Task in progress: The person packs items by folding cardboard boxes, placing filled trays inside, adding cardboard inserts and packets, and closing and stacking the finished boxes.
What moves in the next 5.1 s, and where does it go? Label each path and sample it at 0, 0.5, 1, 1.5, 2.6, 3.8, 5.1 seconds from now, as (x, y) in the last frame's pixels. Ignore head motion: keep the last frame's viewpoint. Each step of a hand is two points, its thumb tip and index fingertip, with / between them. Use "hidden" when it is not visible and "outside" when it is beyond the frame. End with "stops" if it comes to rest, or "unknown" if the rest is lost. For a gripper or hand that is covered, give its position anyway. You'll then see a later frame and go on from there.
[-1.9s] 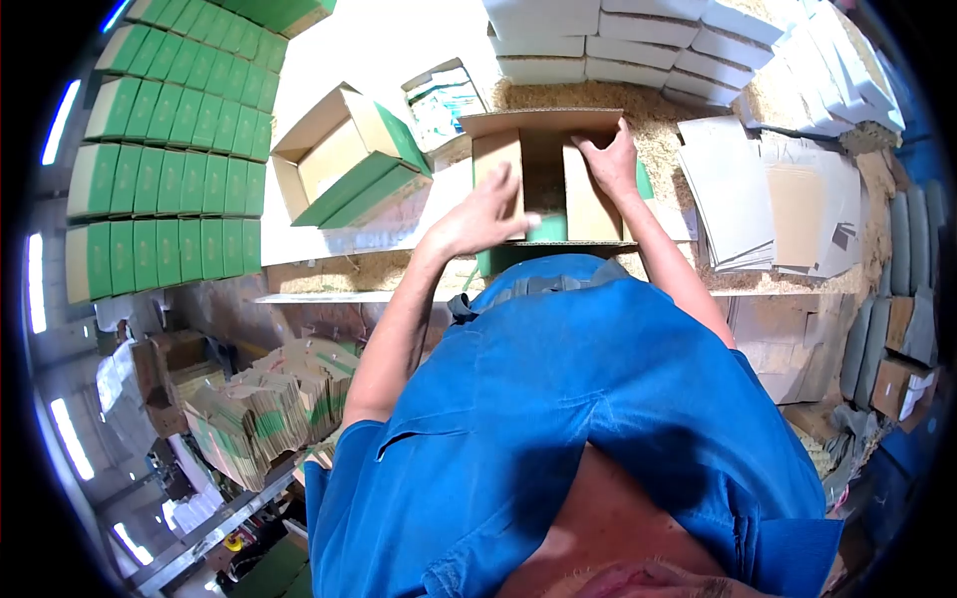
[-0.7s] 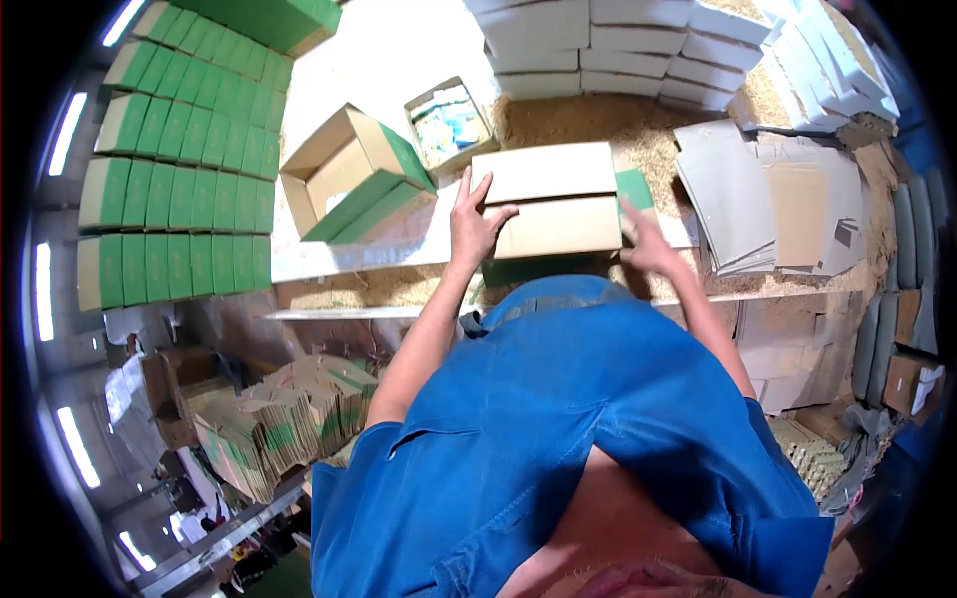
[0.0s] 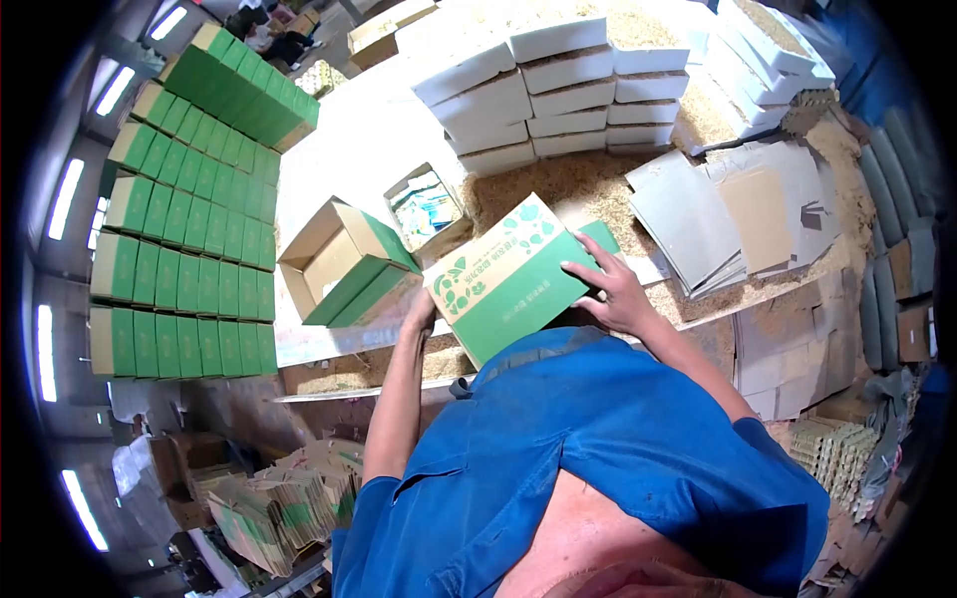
green and tan cardboard box: (508, 280) (536, 274) (535, 272) (533, 271) (481, 277) (527, 271) (537, 261)
white foam tray filled with husks: (556, 24) (556, 24) (549, 13) (554, 16) (551, 258) (524, 267) (539, 270)
left hand: (442, 273)/(454, 271) (479, 275)/(490, 282) (493, 298)/(486, 283) (491, 300)/(484, 281) (492, 297)/(488, 283) (480, 303)/(485, 294) (501, 297)/(478, 281)
right hand: (576, 307)/(566, 264) (543, 215)/(562, 215) (598, 17)/(622, 20) (604, 15)/(605, 32) (595, 192)/(599, 200) (549, 212)/(547, 203) (664, 234)/(685, 204)

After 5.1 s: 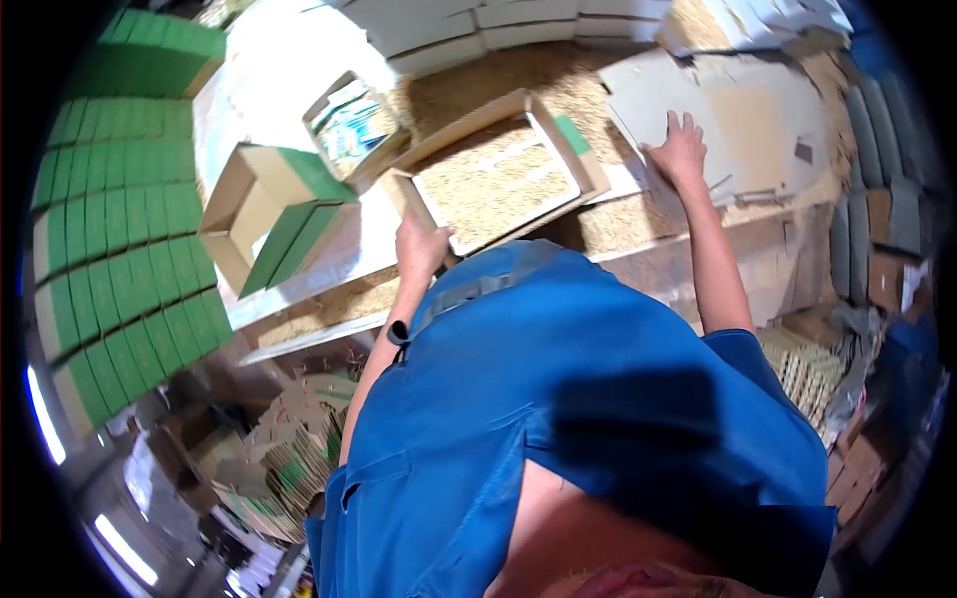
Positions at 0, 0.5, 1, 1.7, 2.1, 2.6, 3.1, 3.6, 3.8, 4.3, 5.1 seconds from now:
green and tan cardboard box: (493, 179) (503, 176) (494, 178) (470, 193) (470, 193) (470, 193) (489, 183) (492, 186) (486, 185) (436, 188) (252, 172)
flat cardboard insert sheet: (665, 120) (687, 132) (680, 132) (425, 152) (457, 179) (479, 191) (221, 228) stops
small blue and white packet: hidden hidden hidden (348, 138) (355, 145) (369, 152) (227, 235) stops
left hand: (453, 228)/(423, 209) (470, 247)/(482, 194) (469, 241)/(479, 203) (360, 144)/(344, 137) (348, 144)/(349, 143) (344, 153)/(337, 156) (429, 195)/(422, 152) (472, 217)/(432, 183) (462, 220)/(425, 185) (364, 245)/(357, 224) (246, 265)/(249, 255)
right hand: (647, 147)/(673, 114) (644, 159)/(672, 120) (649, 154)/(670, 127) (510, 101)/(474, 88) (460, 133)/(450, 130) (489, 176)/(461, 139) (554, 138)/(550, 123) (525, 175)/(536, 149) (524, 168)/(535, 137) (521, 155)/(511, 154) (253, 130)/(258, 136)

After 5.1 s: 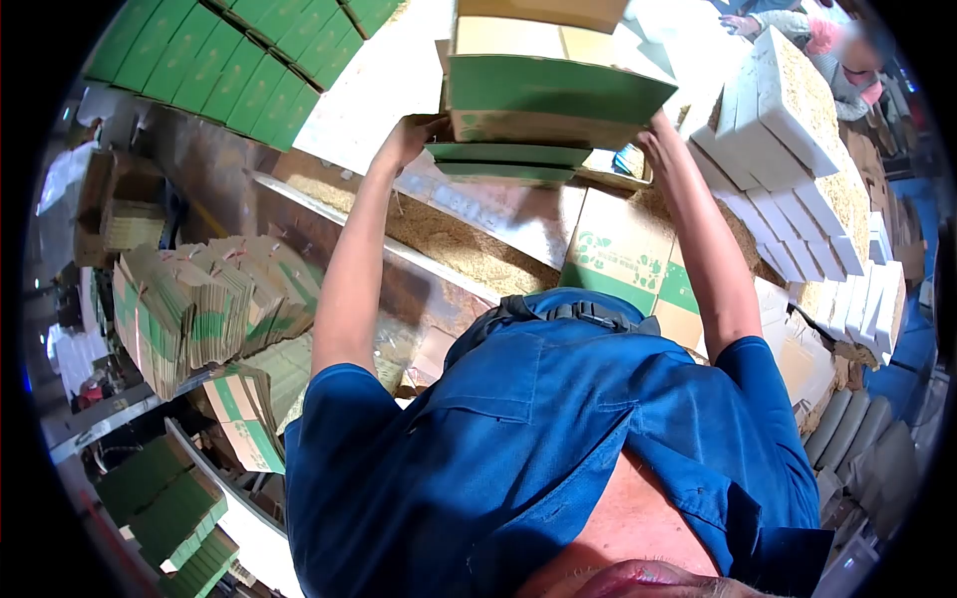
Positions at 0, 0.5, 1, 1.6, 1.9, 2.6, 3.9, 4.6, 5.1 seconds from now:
green and tan cardboard box: (546, 75) (510, 89) (502, 91) (484, 72) stops
green and tan cardboard box: (636, 262) (636, 262) (636, 262) (636, 262) (668, 289) (732, 268) (762, 311) (745, 309) (742, 302)
left hand: (441, 123)/(443, 117) (446, 92)/(449, 110) (440, 93)/(449, 105) (540, 249)/(527, 230) (570, 264)/(560, 245) (594, 229)/(595, 217) (654, 241)/(642, 225) (672, 319)/(693, 275) (663, 278)/(682, 226)
right hand: (621, 71)/(609, 74) (572, 95)/(588, 123) (555, 93)/(556, 121) (688, 316)/(699, 307) (694, 314)/(703, 310) (771, 288)/(768, 281) (774, 293)/(786, 273) (720, 256)/(728, 251) (740, 251)/(754, 236)

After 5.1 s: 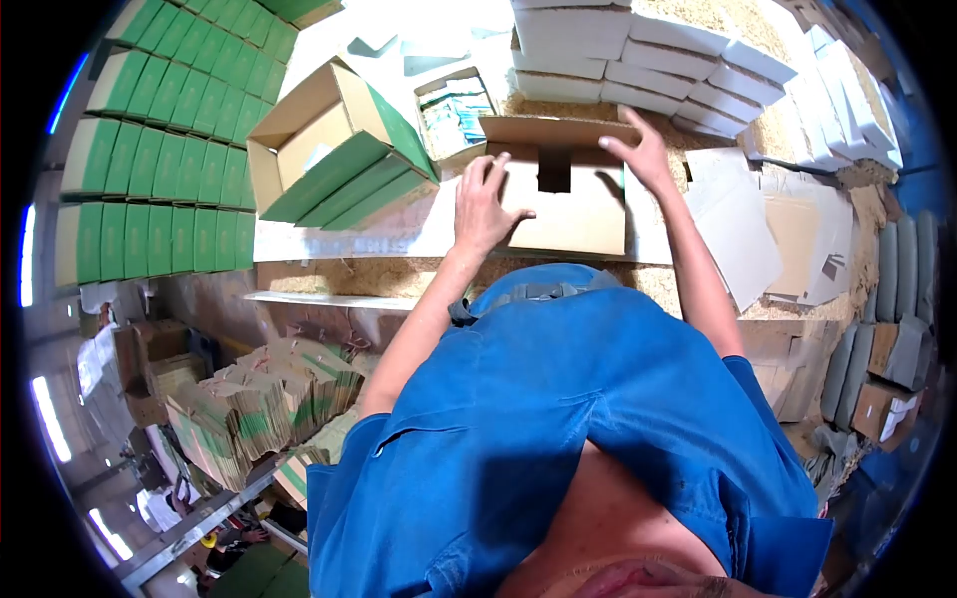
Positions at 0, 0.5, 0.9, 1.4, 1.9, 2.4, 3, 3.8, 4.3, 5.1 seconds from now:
green and tan cardboard box: (556, 187) (559, 203) (557, 187) (554, 232) (560, 208) (563, 215) (561, 211) (520, 207) (557, 258) (562, 213)
white foam tray filled with husks: outside outside outside outside outside outside outside (613, 212) (565, 200) (558, 218)
left hand: (529, 213)/(506, 155) (525, 211)/(502, 165) (510, 176)/(501, 149) (471, 188)/(486, 197) (495, 174)/(503, 189) (511, 214)/(507, 199) (506, 214)/(504, 196) (507, 217)/(504, 202) (499, 201)/(502, 207) (498, 197)/(500, 205)
right hand: (606, 136)/(621, 112) (617, 212)/(611, 193) (598, 241)/(621, 197) (617, 279)/(639, 219) (597, 156)/(614, 163) outside (672, 9)/(676, 20) (696, 194)/(678, 187) (615, 150)/(604, 151) (574, 183)/(567, 172)

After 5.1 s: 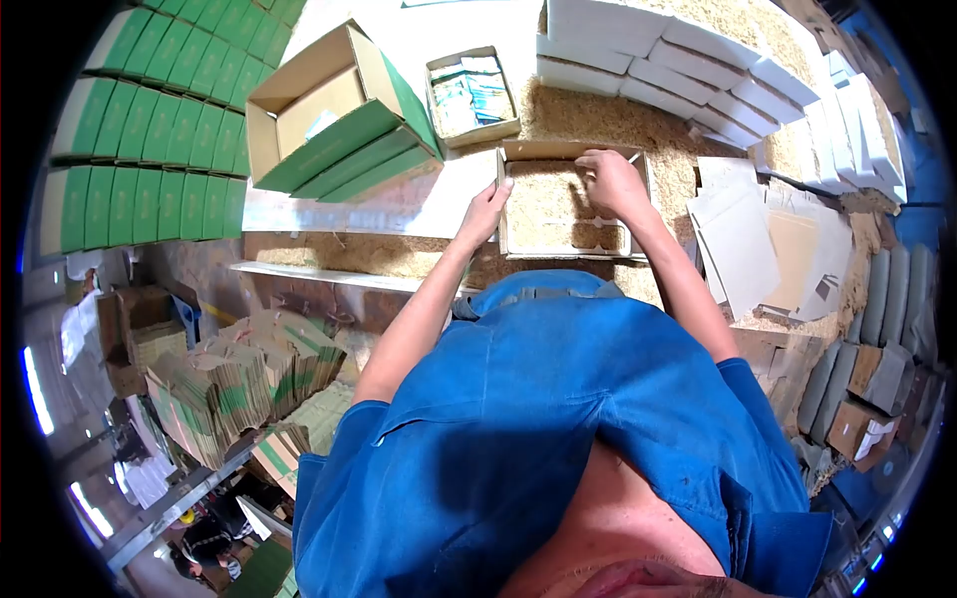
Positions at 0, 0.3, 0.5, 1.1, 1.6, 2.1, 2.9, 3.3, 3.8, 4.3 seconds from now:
flat cardboard insert sheet: (736, 247) (736, 247) (736, 247) (739, 233) (759, 241) (681, 188) (585, 222) (599, 227) stops
small blue and white packet: hidden hidden (469, 78) (478, 82) (496, 108) (468, 149) (530, 196) (568, 192) (286, 94) (286, 94)
left hand: (509, 182)/(508, 191) (480, 95)/(475, 81) (473, 68)/(474, 65) (489, 67)/(483, 63) (499, 110)/(496, 108) (455, 161)/(456, 159) (510, 199)/(517, 187) (548, 196)/(555, 179) (515, 196)/(506, 179) (521, 215)/(509, 179)
right hand: (588, 176)/(582, 165) (643, 190)/(636, 179) (662, 201)/(655, 188) (718, 245)/(747, 231) (774, 245)/(776, 232) (705, 165)/(693, 134) (543, 163)/(533, 147) (659, 165)/(653, 151) (611, 204)/(621, 190) (604, 204)/(618, 181)

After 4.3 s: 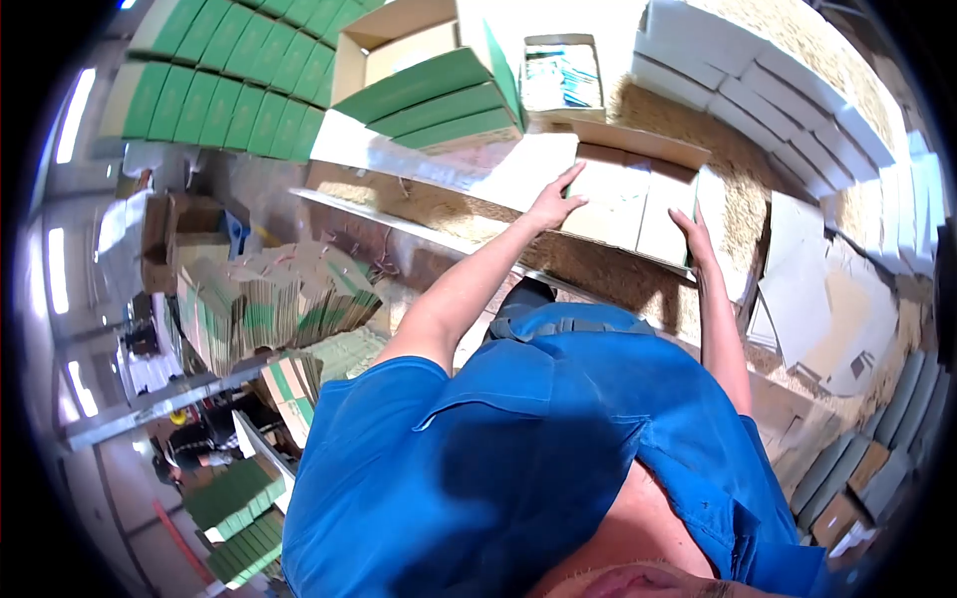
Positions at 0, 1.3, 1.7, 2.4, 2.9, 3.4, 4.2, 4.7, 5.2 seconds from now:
green and tan cardboard box: (631, 197) (397, 36) (412, 31) (435, 6) stops
left hand: (589, 200)/(584, 162) (377, 126)/(357, 101) (384, 121)/(364, 102) (358, 310)/(361, 306) (239, 362)/(243, 360) (199, 382)/(207, 381) (215, 358)/(225, 350) (208, 362)/(218, 353) (209, 365)/(219, 355)
right hand: (672, 212)/(689, 194) (451, 13)/(461, 28) (491, 28)/(485, 21) (422, 210)/(422, 215) (255, 251)/(259, 252) (223, 286)/(235, 279) (224, 283)/(225, 287) (205, 295)/(222, 300) (192, 314)/(208, 307)

